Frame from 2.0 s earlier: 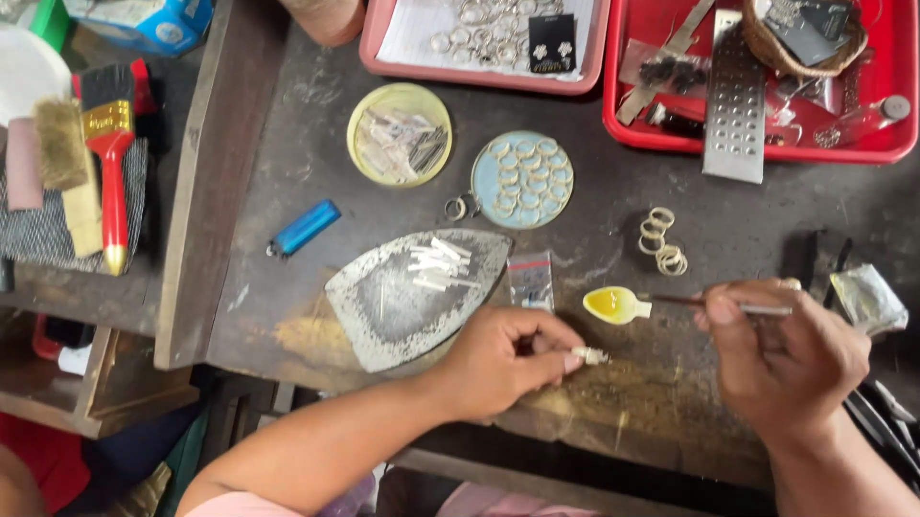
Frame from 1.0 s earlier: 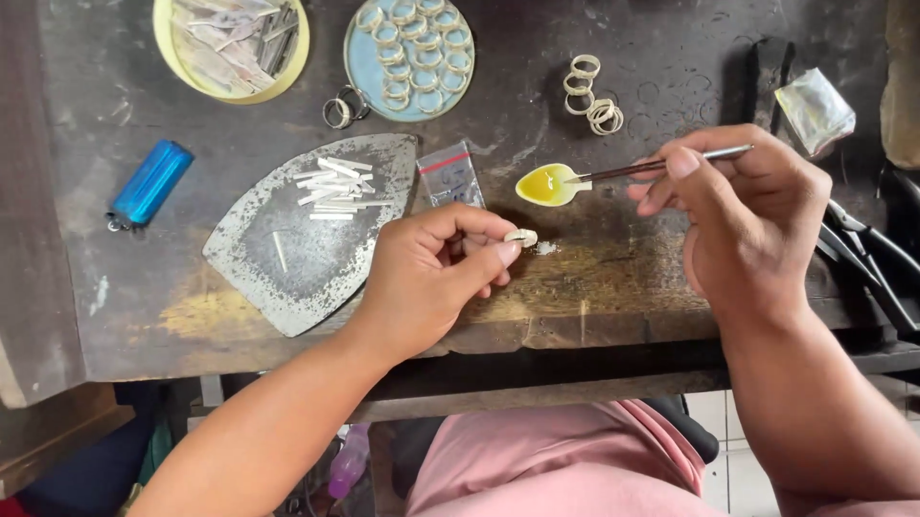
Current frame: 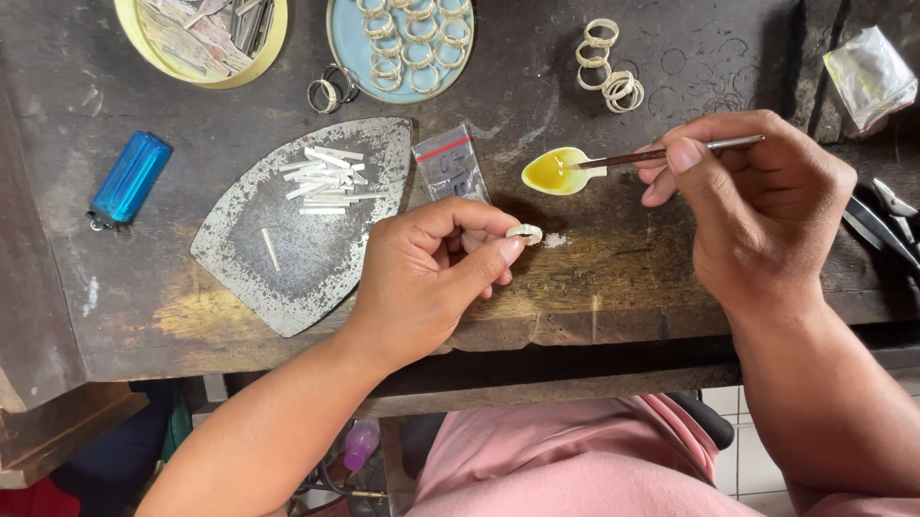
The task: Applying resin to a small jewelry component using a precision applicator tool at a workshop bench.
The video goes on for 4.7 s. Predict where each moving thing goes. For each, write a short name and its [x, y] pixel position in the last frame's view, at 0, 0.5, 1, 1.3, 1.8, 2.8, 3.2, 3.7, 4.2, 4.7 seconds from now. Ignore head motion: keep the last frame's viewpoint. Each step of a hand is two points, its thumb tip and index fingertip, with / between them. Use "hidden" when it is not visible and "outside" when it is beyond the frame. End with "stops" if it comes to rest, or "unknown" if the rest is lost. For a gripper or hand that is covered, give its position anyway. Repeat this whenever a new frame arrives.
small silver ring: [525, 234] [530, 250] [537, 251] [537, 252] [535, 252] [535, 256] [528, 246] stops
thin brown applicator brush: [666, 154] [701, 217] [662, 253] [657, 255] [655, 256] [658, 181] [684, 201] [651, 247] stops
left hand: [517, 245]/[520, 237] [522, 247]/[522, 256] [525, 249]/[510, 275] [529, 249]/[509, 276] [526, 249]/[508, 274] [526, 250]/[522, 262] [520, 241]/[507, 264] stops
right hand: [672, 139]/[672, 149] [723, 210]/[721, 206] [688, 253]/[683, 246] [680, 255]/[671, 247] [679, 253]/[672, 247] [672, 179]/[671, 174] [696, 202]/[688, 191] [677, 251]/[672, 238] [676, 249]/[670, 240] [667, 256]/[661, 238]

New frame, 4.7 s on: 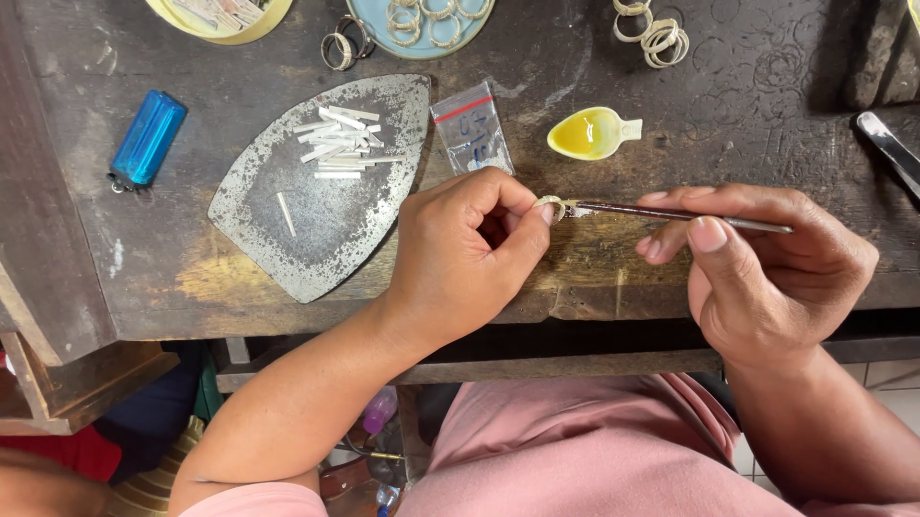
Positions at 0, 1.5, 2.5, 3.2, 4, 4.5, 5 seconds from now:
small silver ring: [551, 208] [540, 209] [545, 229] stops
left hand: [543, 205]/[521, 234] [528, 200]/[542, 191] [534, 216]/[545, 217] stops
right hand: [702, 223]/[696, 204] [664, 198]/[674, 195] [700, 214]/[692, 195] [698, 212]/[693, 193] [703, 208]/[698, 206] stops

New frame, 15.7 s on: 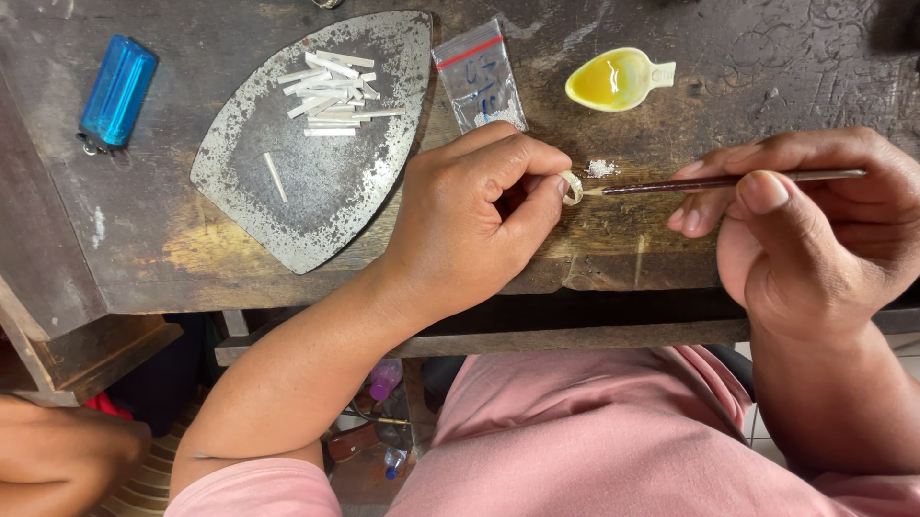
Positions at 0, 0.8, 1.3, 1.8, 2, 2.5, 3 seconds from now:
thin brown applicator brush: [723, 182] [748, 160] [742, 154] [729, 165] [725, 172] stops
right hand: [753, 177]/[755, 165] [792, 147]/[775, 150] [785, 143]/[766, 146] [769, 159]/[758, 156] [761, 167]/[754, 158] [756, 165]/[752, 158] [751, 166]/[754, 162]

